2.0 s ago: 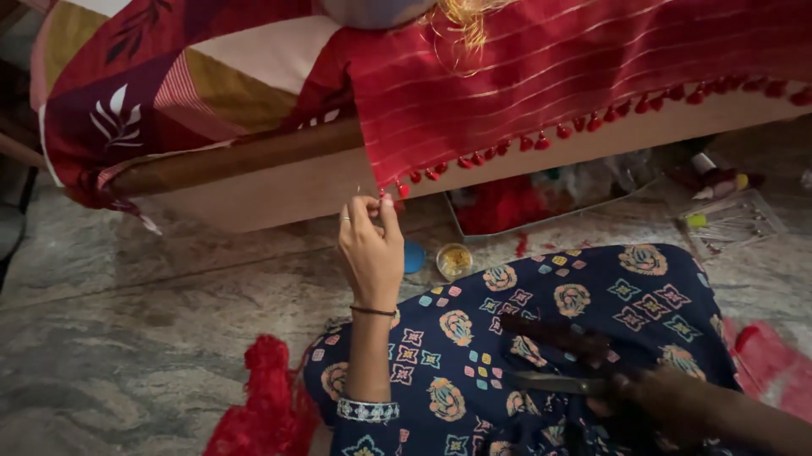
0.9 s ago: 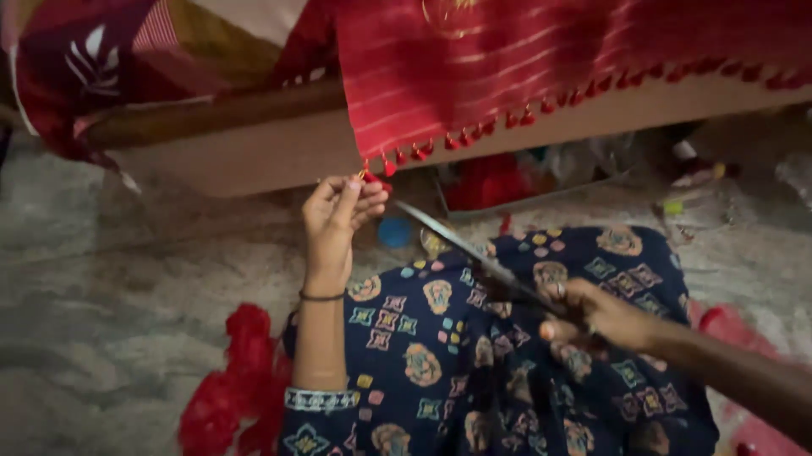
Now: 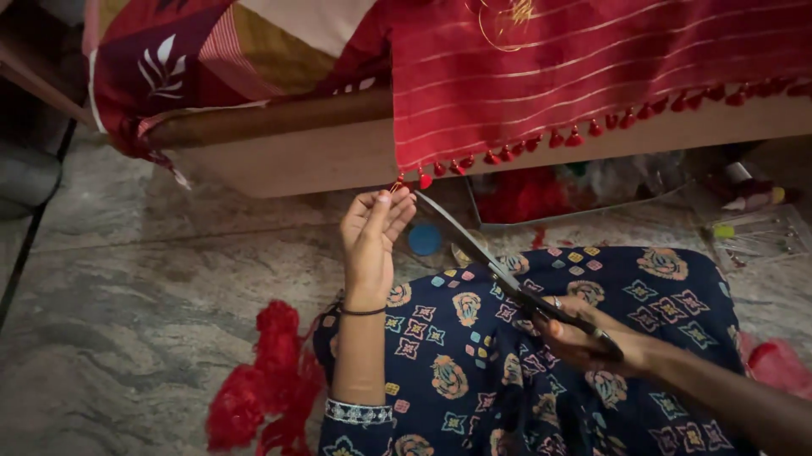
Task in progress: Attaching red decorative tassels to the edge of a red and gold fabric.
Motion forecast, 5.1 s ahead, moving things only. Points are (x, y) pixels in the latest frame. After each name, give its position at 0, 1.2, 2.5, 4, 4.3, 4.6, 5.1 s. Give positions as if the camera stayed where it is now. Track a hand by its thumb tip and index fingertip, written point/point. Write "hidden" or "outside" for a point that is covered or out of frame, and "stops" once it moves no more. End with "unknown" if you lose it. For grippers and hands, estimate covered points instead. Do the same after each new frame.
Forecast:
large black-handled scissors: (514, 285) (514, 261) (493, 265) (557, 190) (549, 186) (541, 186) (516, 192)
red tassel: (398, 189) (409, 178) (389, 199) (407, 195) (399, 197) (401, 199) (405, 207)
left hand: (383, 196)/(389, 198) (399, 188)/(397, 185) (380, 200)/(385, 204) (411, 227)/(414, 225) (407, 231)/(410, 229) (408, 232)/(410, 230) (410, 246)/(413, 245)
right hand: (551, 321)/(549, 335) (540, 302)/(547, 312) (527, 297)/(536, 308) (609, 207)/(608, 180) (620, 203)/(604, 172) (609, 199)/(595, 172) (582, 190)/(557, 170)

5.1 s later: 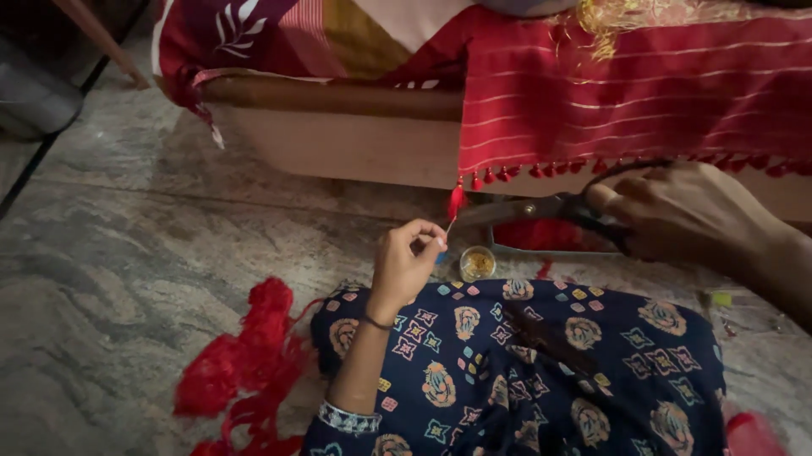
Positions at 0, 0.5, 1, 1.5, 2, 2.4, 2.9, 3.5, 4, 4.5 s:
large black-handled scissors: (556, 208) (578, 325) (576, 332) (565, 290) (583, 322) outside hidden hidden hidden (567, 452)
dark comb: (548, 338) (548, 338) (548, 338) (548, 338) (548, 338) (548, 338) (540, 340) (501, 195) (508, 213) (533, 241)
sewing needle: (448, 232) hidden hidden hidden hidden (503, 338) stops
red tassel: (457, 200) (458, 206) (458, 206) (458, 206) (458, 206) (458, 206) (485, 186) (487, 213) (478, 206) (467, 210)
left hand: (440, 240)/(442, 239) (437, 248)/(444, 242) (436, 251)/(438, 244) (434, 254)/(436, 246) (455, 294)/(457, 291) (442, 167)/(425, 145) (453, 175)/(463, 176) (454, 183)/(467, 183) (467, 190)/(480, 191) (453, 209)/(467, 210)
right hand: (624, 219)/(602, 195) (634, 342)/(621, 330) (589, 390)/(601, 374) (581, 336)/(589, 306) (606, 380)/(617, 341) outside (553, 352)/(555, 344) (548, 206)/(510, 188) (536, 232)/(506, 211) (525, 230)/(510, 214)

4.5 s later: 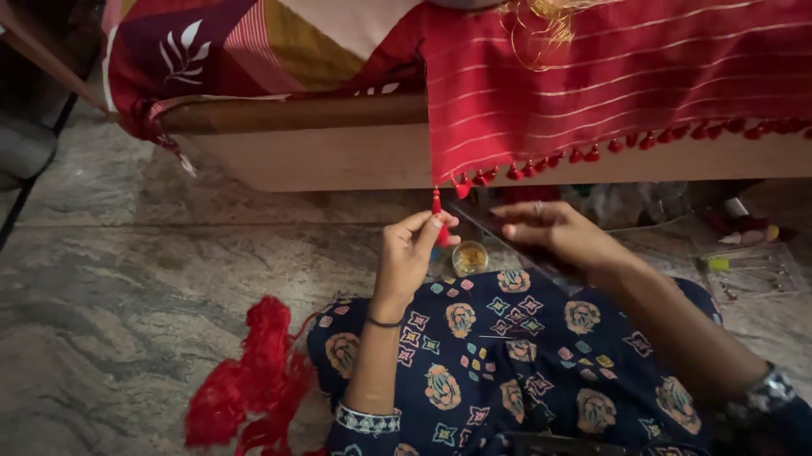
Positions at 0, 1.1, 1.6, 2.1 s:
large black-handled scissors: (571, 446) hidden (601, 453) (640, 321)
dark comb: (514, 243) (569, 378) (586, 392) (586, 392)
red tassel: (440, 225) (453, 212) (458, 208) (442, 205)
right hand: (508, 230)/(493, 216) (596, 394)/(587, 388) outside (652, 370)/(658, 366)

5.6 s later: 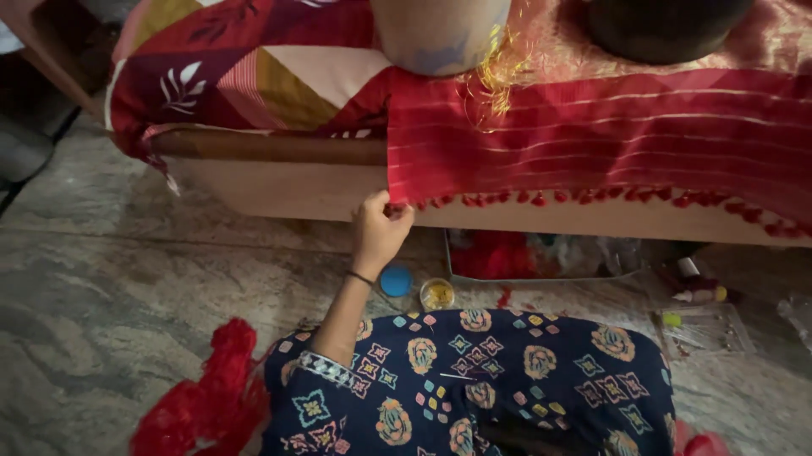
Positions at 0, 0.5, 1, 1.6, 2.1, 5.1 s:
red tassel: (395, 209) (396, 225) (401, 222) (383, 185) hidden hidden
red and gold fabric: (590, 129) (590, 129) (590, 129) (590, 129) (590, 129) (735, 146)
plastic tub with pink lid: (439, 32) (439, 32) (439, 32) outside outside hidden
dark stone mortar: (666, 25) (666, 25) (666, 25) outside outside hidden
left hand: (405, 205)/(402, 201) (408, 209)/(412, 202) (412, 202)/(417, 194) (385, 20)/outside outside unknown

